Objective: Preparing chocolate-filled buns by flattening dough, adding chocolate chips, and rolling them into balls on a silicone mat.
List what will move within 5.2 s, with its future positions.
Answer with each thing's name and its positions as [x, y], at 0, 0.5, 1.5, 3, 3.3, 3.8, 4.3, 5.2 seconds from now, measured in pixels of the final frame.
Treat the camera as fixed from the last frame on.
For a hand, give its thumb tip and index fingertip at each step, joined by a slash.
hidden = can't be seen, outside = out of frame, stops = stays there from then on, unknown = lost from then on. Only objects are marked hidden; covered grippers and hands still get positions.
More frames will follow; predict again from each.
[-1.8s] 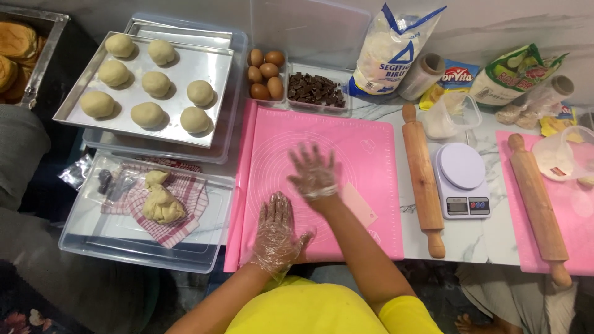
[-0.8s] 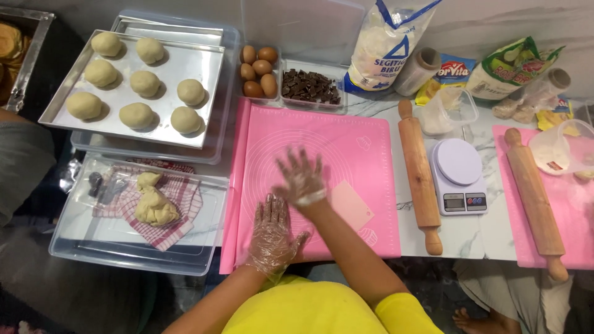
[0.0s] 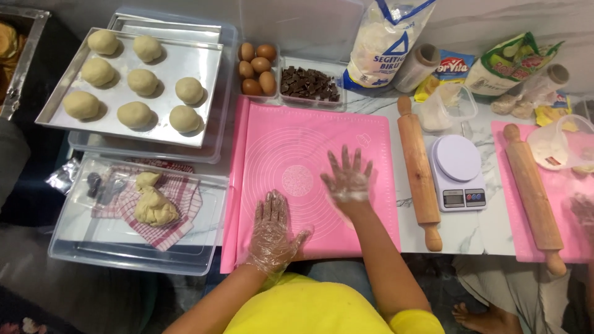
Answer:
round dough ball: hidden hidden hidden [310, 179] [320, 165] [323, 163] [323, 162] [312, 192]
left hand: [312, 230]/[282, 198] [311, 231]/[282, 198] [311, 232]/[286, 200] [311, 233]/[281, 197] [310, 233]/[280, 197] [312, 232]/[281, 197] [311, 232]/[281, 197] [314, 197]/[309, 175]
right hand: [317, 177]/[324, 153] [304, 173]/[310, 144] [270, 186]/[272, 153] [305, 195]/[306, 167] [330, 162]/[326, 155] [319, 182]/[330, 147] [320, 175]/[329, 150] [305, 198]/[319, 179]

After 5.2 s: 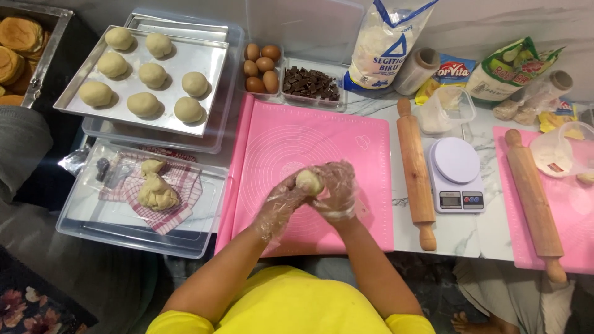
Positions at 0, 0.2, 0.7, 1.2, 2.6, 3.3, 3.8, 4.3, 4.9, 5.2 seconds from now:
round dough ball: [309, 183] [313, 188] [317, 205] [315, 207] [320, 219] [318, 218] [323, 224] [322, 220] [326, 224] [325, 219]
left hand: [309, 184]/[306, 165] [315, 190]/[313, 171] [317, 207]/[323, 187] [323, 212]/[327, 192] [314, 209]/[320, 209] [314, 206]/[317, 205] [320, 215]/[324, 214] [310, 214]/[318, 217] [302, 226]/[319, 219] [308, 216]/[315, 211]
right hand: [303, 190]/[317, 171] [301, 211]/[321, 173] [323, 206]/[324, 176] [321, 214]/[322, 193] [324, 200]/[314, 193] [319, 215]/[313, 190] [296, 235]/[313, 205] [296, 233]/[308, 202] [299, 230]/[319, 196] [298, 234]/[321, 186]

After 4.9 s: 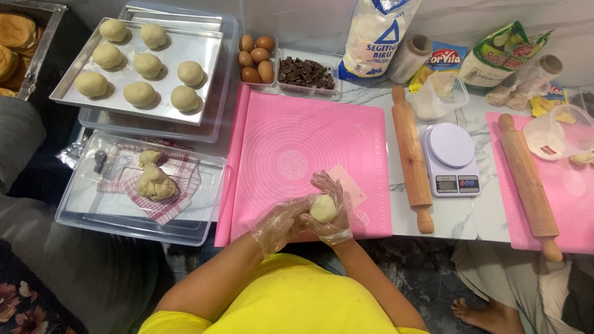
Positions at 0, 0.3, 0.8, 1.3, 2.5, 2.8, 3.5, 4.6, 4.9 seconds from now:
round dough ball: [323, 208] [322, 204] [322, 208] [324, 212] [318, 207] [317, 212] [309, 200] [314, 204] [316, 203]
left hand: [299, 210]/[316, 204] [306, 202]/[312, 198] [303, 216]/[314, 208] [319, 201]/[326, 197] [312, 193]/[326, 192] [310, 203]/[318, 196] [305, 193]/[314, 187] [312, 196]/[324, 191] [321, 210]/[324, 191]
right hand: [297, 214]/[315, 181] [296, 220]/[317, 171] [298, 217]/[330, 175] [305, 209]/[318, 189] [300, 223]/[325, 179] [291, 223]/[314, 186] [321, 198]/[332, 177] [321, 194]/[323, 180] [344, 186]/[319, 178]

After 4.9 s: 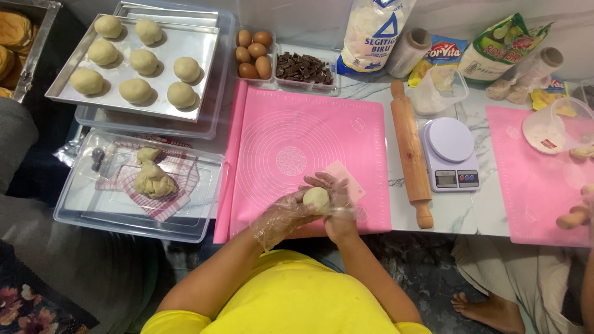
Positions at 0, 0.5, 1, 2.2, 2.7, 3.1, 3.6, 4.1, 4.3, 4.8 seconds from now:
round dough ball: [316, 199] [313, 198] [313, 197] [265, 159] [212, 94] [192, 29] [196, 39] [196, 39] [196, 39] [194, 34]
left hand: [321, 206]/[323, 187] [301, 186]/[314, 188] [293, 177]/[316, 187] [281, 179]/[267, 143] [233, 112]/[213, 82] [212, 31]/[175, 24] [200, 25]/[161, 6] [116, 104]/[76, 108] [126, 108]/[102, 102] [121, 102]/[89, 102]
right hand: [344, 182]/[318, 174] [328, 183]/[311, 173] [316, 197]/[314, 172] [345, 186]/[365, 168] [343, 177]/[353, 171] [340, 183]/[349, 173] [332, 175]/[333, 168] [219, 95]/[221, 90] [192, 106]/[209, 97] [205, 99]/[212, 102]

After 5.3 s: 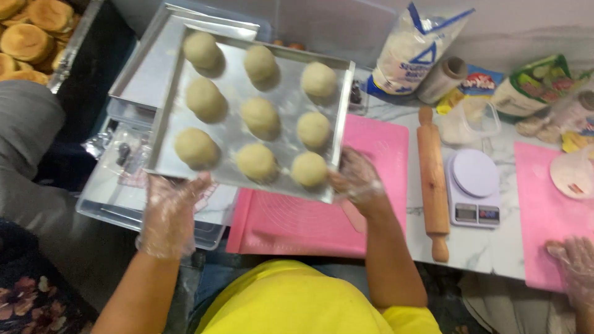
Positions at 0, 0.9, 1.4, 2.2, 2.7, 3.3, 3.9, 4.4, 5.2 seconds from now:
round dough ball: [318, 80] [363, 168] stops
metal baking tray with dough balls: [253, 115] [323, 192] stops
left hand: [212, 184]/[179, 146] [285, 229]/[263, 212] [274, 223]/[267, 209] [287, 219]/[290, 216] [328, 272]/[334, 262] [298, 246]/[289, 225] [318, 286]/[330, 286] [310, 291]/[325, 260] [329, 284]/[337, 265]
right hand: [336, 155]/[328, 152] [369, 229]/[377, 224] [356, 188]/[387, 176] [377, 221]/[377, 210] [327, 245]/[332, 234] [286, 275]/[283, 262] [331, 272]/[339, 279] [338, 288]/[331, 293] [341, 279]/[336, 273]

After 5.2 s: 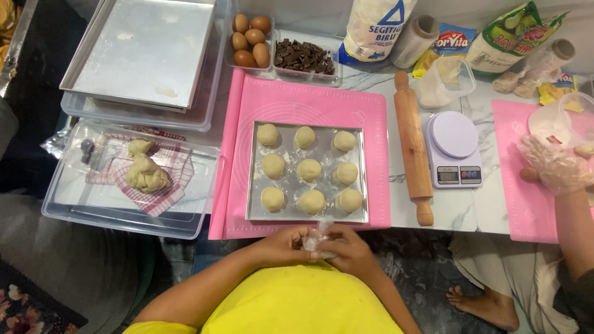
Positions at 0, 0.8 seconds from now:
left hand: [315, 257]/[323, 238] [263, 234]/[272, 221]
right hand: [328, 251]/[322, 246] [453, 212]/[452, 193]

